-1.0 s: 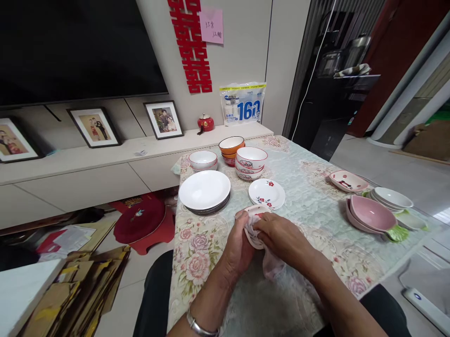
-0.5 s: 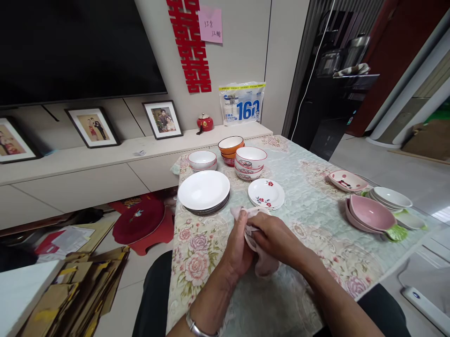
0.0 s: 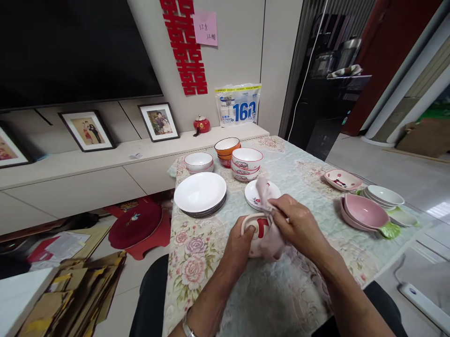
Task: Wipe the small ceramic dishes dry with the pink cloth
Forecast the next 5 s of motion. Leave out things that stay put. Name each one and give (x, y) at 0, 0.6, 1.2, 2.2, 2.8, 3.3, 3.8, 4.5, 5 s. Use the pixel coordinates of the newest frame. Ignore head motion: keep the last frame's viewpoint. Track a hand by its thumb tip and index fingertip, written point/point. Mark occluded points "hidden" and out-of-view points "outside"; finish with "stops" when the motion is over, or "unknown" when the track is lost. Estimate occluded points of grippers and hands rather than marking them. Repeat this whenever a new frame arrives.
pink cloth: (270, 229) (263, 239) (259, 235) (254, 235) (261, 237) (261, 241) (266, 240) (258, 236) (256, 237)
right hand: (275, 209)/(266, 204) (259, 214)/(258, 218) (261, 216)/(259, 217) (255, 214)/(255, 217) (261, 214)/(261, 216) (262, 213)/(264, 217) (263, 212)/(267, 215) (254, 215)/(248, 214) (252, 217)/(244, 209)

